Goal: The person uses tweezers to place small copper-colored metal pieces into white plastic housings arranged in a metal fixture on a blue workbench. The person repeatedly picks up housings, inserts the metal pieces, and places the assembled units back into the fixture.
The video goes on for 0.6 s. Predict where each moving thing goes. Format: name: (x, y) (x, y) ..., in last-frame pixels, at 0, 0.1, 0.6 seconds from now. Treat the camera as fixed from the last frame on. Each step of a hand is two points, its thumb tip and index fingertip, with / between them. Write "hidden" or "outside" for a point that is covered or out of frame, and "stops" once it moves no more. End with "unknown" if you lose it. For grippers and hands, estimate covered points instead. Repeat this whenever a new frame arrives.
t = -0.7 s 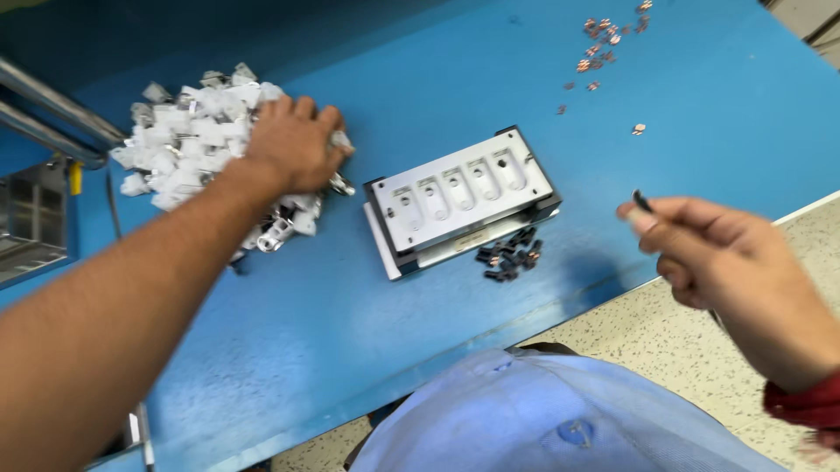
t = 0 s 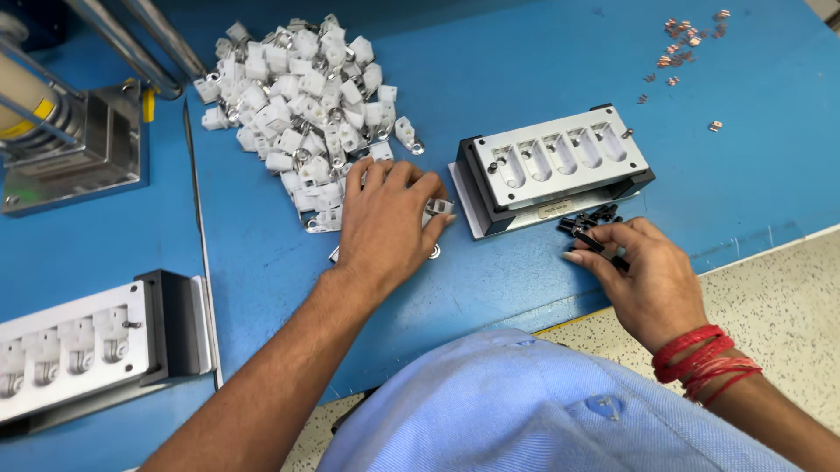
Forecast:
black tweezers: (606, 253) (607, 249) (554, 209)
white plastic housing with metal clip: (437, 208) (446, 206) (498, 238)
left hand: (449, 218)/(437, 197) (456, 216)/(441, 196) (517, 250)/(511, 215)
right hand: (571, 261)/(589, 242) (574, 261)/(589, 241) (524, 243)/(533, 223)

